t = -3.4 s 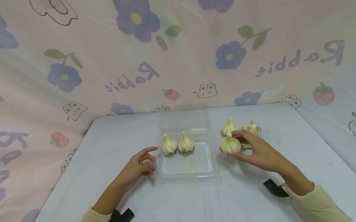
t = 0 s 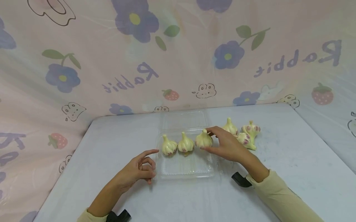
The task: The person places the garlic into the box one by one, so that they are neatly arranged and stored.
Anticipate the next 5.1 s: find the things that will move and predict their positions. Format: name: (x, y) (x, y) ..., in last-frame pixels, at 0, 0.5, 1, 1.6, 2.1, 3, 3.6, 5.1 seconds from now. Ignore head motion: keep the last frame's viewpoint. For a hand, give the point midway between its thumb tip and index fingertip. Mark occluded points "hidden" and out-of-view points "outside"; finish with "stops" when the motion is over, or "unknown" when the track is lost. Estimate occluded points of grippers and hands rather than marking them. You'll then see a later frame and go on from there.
right hand: (206, 140) (209, 142) (206, 140) (203, 138) (203, 136) (202, 141) (218, 139) (251, 146)

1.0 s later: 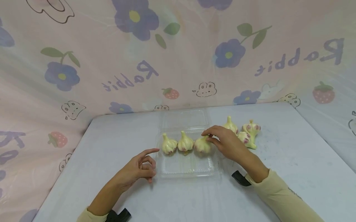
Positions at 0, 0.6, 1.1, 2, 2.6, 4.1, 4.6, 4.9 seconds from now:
right hand: (206, 139) (203, 137) (203, 135) (202, 140) (218, 138) (251, 145) (252, 143) (250, 141)

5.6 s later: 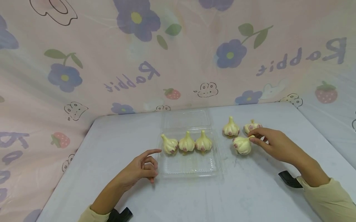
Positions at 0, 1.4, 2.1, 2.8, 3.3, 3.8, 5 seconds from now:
garlic bulb: (242, 145) (238, 154) (233, 155) (234, 155) (235, 157) (234, 154) (236, 147)
right hand: (252, 140) (242, 152) (237, 155) (236, 157) (238, 157) (239, 155) (242, 149)

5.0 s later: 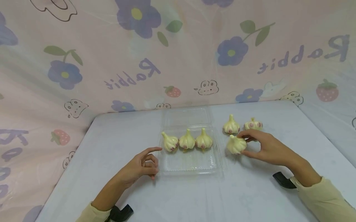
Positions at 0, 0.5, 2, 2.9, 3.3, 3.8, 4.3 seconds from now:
garlic bulb: (236, 145) (237, 141) (206, 143) (177, 152) (175, 159) stops
right hand: (242, 147) (243, 143) (211, 144) (180, 153) (177, 157) (176, 159) (176, 160)

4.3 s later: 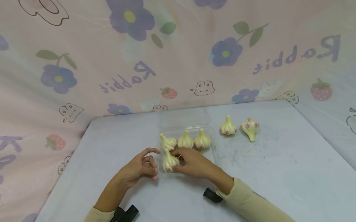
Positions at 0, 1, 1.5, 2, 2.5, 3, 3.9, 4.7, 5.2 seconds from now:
garlic bulb: (250, 128) (250, 128) (250, 128) (250, 128) (250, 128) (250, 128) (251, 131) (247, 135) (250, 139)
right hand: (173, 162) (174, 161) (178, 158) (214, 141) (251, 122) (255, 129) (262, 134) (256, 130) (252, 134)

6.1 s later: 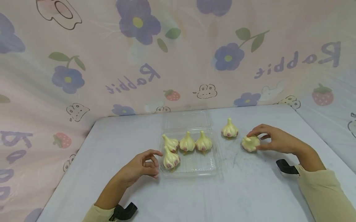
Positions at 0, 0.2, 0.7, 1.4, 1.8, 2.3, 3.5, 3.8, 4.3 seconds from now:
garlic bulb: (251, 143) (250, 143) (251, 143) (250, 143) (250, 142) (250, 144) (248, 131) (248, 129) (248, 128)
right hand: (253, 143) (253, 144) (252, 145) (252, 144) (251, 144) (251, 145) (250, 134) (252, 132) (251, 130)

